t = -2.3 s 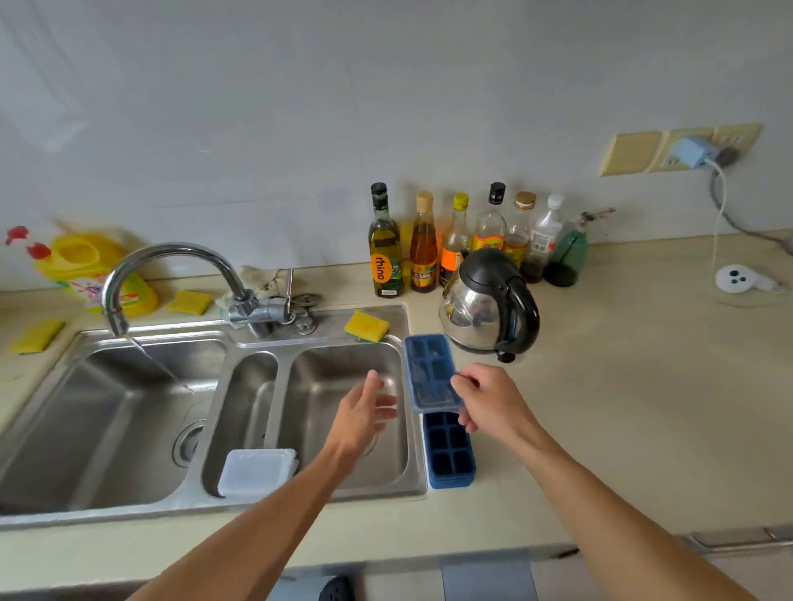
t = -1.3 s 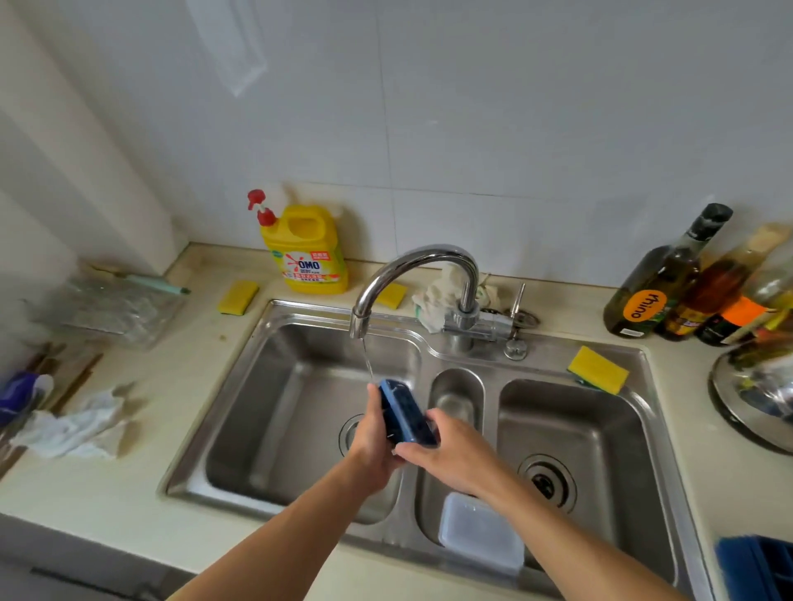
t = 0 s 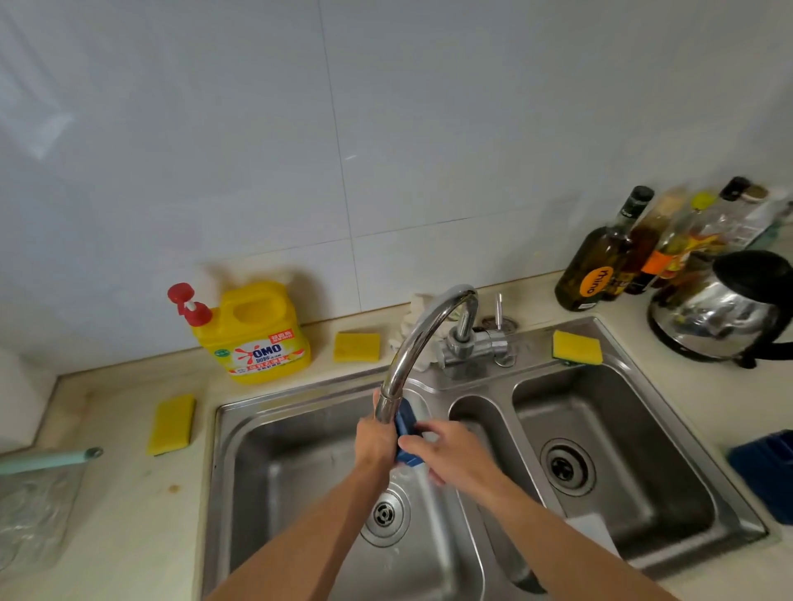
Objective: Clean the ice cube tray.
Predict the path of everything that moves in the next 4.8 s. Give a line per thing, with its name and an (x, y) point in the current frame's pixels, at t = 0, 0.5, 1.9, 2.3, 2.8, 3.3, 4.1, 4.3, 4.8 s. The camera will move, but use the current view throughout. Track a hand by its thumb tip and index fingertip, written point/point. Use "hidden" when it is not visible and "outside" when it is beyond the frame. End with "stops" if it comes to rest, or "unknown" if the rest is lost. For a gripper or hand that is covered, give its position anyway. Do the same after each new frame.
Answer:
blue ice cube tray: (404, 432) (405, 431) (393, 448) (392, 445) (390, 444) (411, 415) (384, 428) (378, 426) (397, 417)
clear plastic tray lid: (409, 429) (408, 427) (547, 539) stops
left hand: (390, 413)/(407, 427) (390, 415)/(407, 425) (368, 418)/(390, 425) (363, 415)/(393, 420) (373, 411)/(405, 419) (385, 421)/(396, 414) (355, 431)/(359, 428) (348, 434)/(353, 429) (372, 428)/(387, 426)
right hand: (402, 440)/(404, 436) (403, 439)/(404, 433) (610, 571)/(572, 506) (578, 520)/(551, 456) (420, 458)/(421, 459) (437, 405)/(434, 416) (408, 449)/(395, 443) (404, 449)/(391, 438) (413, 426)/(417, 407)

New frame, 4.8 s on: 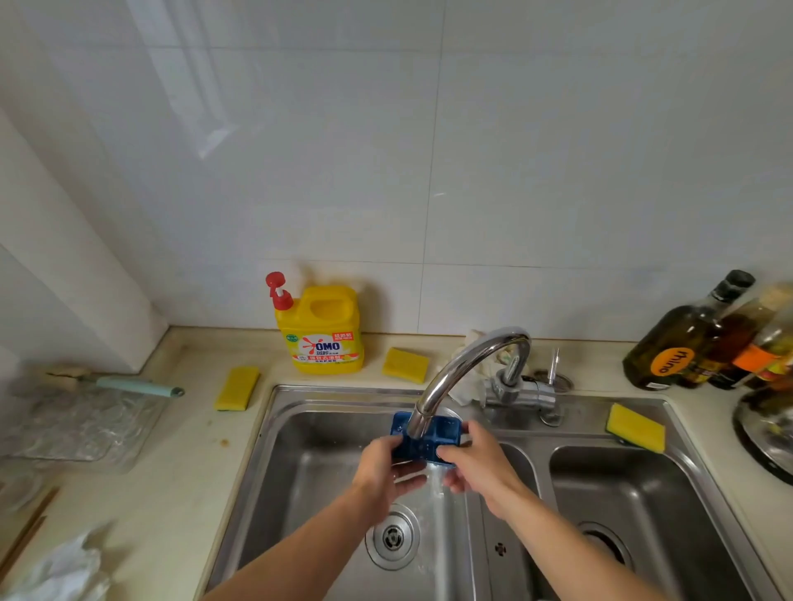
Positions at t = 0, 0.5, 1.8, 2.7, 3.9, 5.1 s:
blue ice cube tray: (426, 437) (408, 434) (433, 449) (417, 448) (427, 458) (389, 485)
left hand: (400, 442)/(416, 444) (395, 441)/(391, 428) (405, 470)/(412, 457) (401, 471)/(411, 451) (422, 434)/(433, 459) (398, 497)/(386, 452)
right hand: (440, 450)/(447, 434) (428, 438)/(428, 448) (445, 453)/(436, 454) (444, 448)/(439, 441) (550, 365)/(562, 366) (489, 488)/(507, 458)

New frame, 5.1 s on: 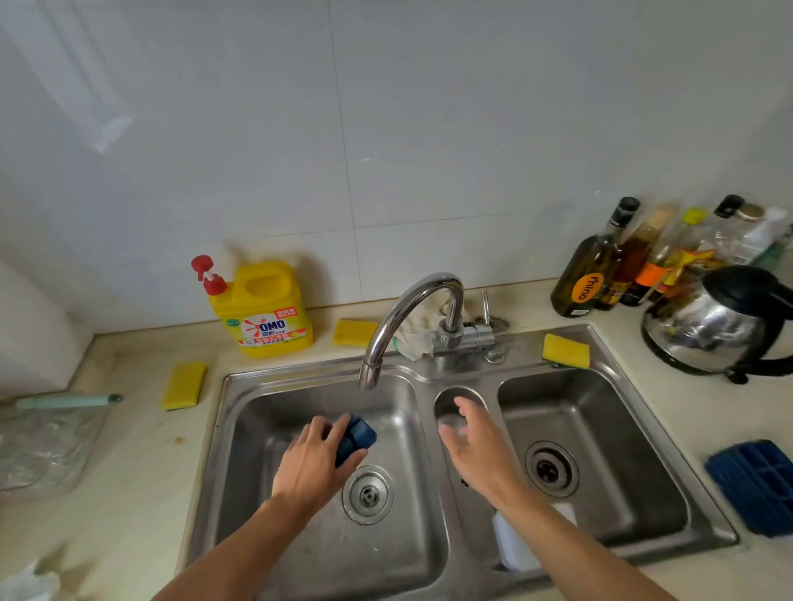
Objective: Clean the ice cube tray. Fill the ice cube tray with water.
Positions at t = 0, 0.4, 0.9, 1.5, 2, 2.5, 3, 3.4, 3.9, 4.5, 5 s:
blue ice cube tray: (351, 440) (387, 453) (566, 460) (662, 478) (589, 444) (566, 464) (577, 459) (560, 468) stops
stack of blue ice cube trays: (756, 486) (756, 486) (756, 486) (756, 486) (756, 486) (756, 486) (756, 486) (742, 466) outside outside outside
steel kettle with black handle: (711, 322) (711, 322) (711, 322) (711, 322) (711, 322) (711, 322) (711, 322) (711, 322) (711, 322) (681, 321) (697, 349)
left hand: (362, 450)/(346, 414) (399, 464)/(383, 427) (578, 463)/(551, 428) (657, 439)/(631, 451) (587, 466)/(579, 423) (562, 479)/(553, 441) (583, 478)/(564, 428) (626, 444)/(606, 427) (685, 416)/(672, 412) (685, 427)/(701, 428) (663, 433)/(679, 437)
right hand: (442, 423)/(456, 395) (488, 451)/(494, 418) (652, 475)/(645, 433) (680, 463)/(679, 469) (638, 450)/(635, 442) (658, 484)/(649, 471) (727, 449)/(719, 435) (734, 486)/(755, 427) outside outside/(792, 335) outside/(792, 378)

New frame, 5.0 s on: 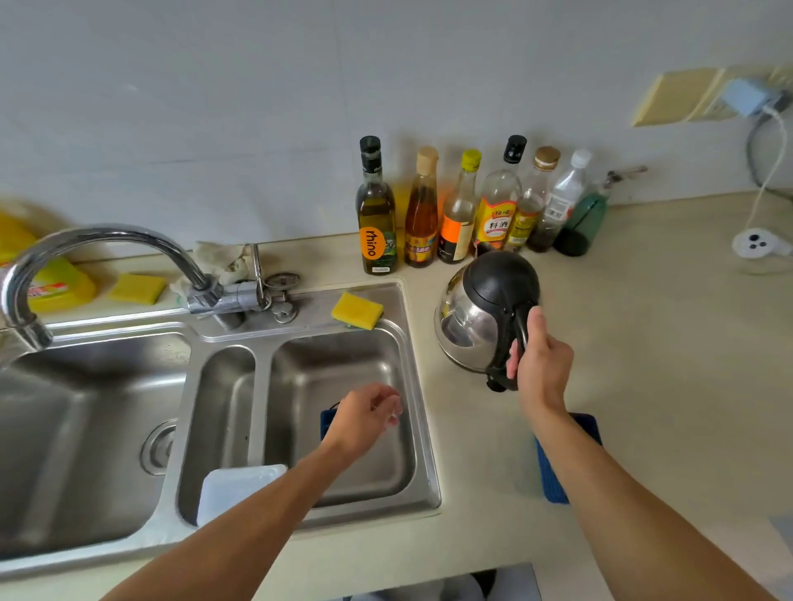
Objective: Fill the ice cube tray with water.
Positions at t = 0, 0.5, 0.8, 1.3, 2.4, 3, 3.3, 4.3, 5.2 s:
steel kettle with black handle: (488, 312) (437, 400) (419, 432) (393, 456) (377, 463) (377, 463) (379, 462) (384, 471) (404, 476)
left hand: (390, 400)/(399, 404) (362, 394)/(374, 395) (343, 413)/(374, 417) (325, 454)/(360, 475) (313, 465)/(348, 493) (313, 464)/(338, 500) (313, 465)/(340, 497) (313, 477)/(344, 502) (330, 479)/(362, 497)
right hand: (533, 309)/(508, 347) (491, 407)/(478, 459) (471, 426)/(464, 493) (411, 435)/(422, 504) (373, 423)/(390, 489) (374, 413)/(394, 477) (375, 412)/(394, 475) (379, 423)/(398, 486) (403, 425)/(423, 494)

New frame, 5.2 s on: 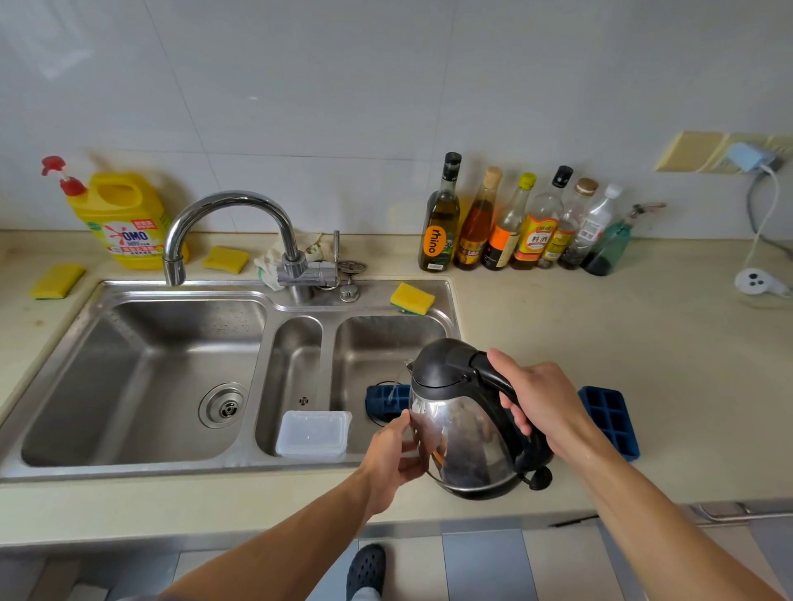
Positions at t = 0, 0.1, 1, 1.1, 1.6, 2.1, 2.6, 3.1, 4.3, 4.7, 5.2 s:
steel kettle with black handle: (465, 419) (466, 419) (479, 416) (479, 415) (476, 412) (474, 408) (466, 407) (465, 392) (520, 304) (517, 294) (526, 297)
left hand: (403, 415)/(427, 435) (405, 415)/(428, 434) (422, 407)/(443, 424) (422, 406)/(443, 423) (421, 404)/(440, 419) (418, 401)/(435, 414) (410, 400)/(430, 413) (419, 375)/(435, 389) (503, 298)/(489, 281) (467, 313)/(464, 310) (306, 393)/(307, 396)
right hand: (490, 351)/(502, 405) (492, 351)/(504, 404) (513, 345)/(525, 401) (513, 345)/(524, 399) (512, 341)/(519, 395) (507, 336)/(515, 388) (497, 334)/(507, 385) (515, 338)/(521, 388) (571, 274)/(554, 303) (568, 279)/(574, 280) (366, 371)/(372, 375)

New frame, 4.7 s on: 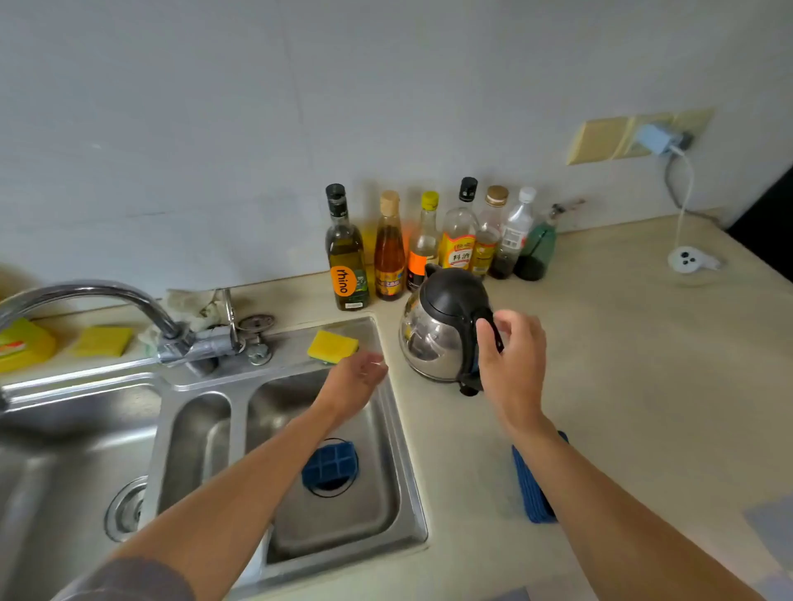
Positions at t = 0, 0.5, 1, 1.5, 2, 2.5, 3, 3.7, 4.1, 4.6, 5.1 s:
blue ice cube tray: (330, 466) (330, 466) (330, 466) (330, 466) (330, 466) (329, 463) (330, 464) (320, 453) (328, 431) (304, 392) (295, 388)
clear plastic tray lid: (239, 534) (239, 534) (246, 538) (306, 467) (337, 466) (340, 469) (341, 470) (330, 448) (339, 419) (323, 382) (318, 380)
left hand: (384, 370)/(383, 363) (192, 517)/(197, 518) (177, 562)/(176, 569) (247, 474)/(238, 481) (296, 459)/(298, 458) (300, 464)/(300, 459) (302, 461)/(303, 461) (297, 400)/(300, 436) (297, 382)/(303, 405) (281, 320)/(287, 361) (270, 344)/(286, 373)
right hand: (482, 323)/(491, 320) (261, 477)/(269, 481) (253, 529)/(262, 521) (313, 448)/(316, 439) (352, 461)/(348, 447) (354, 458)/(353, 449) (354, 456)/(353, 458) (339, 452)/(340, 466) (327, 383)/(345, 424) (306, 347)/(327, 392) (303, 333)/(305, 372)

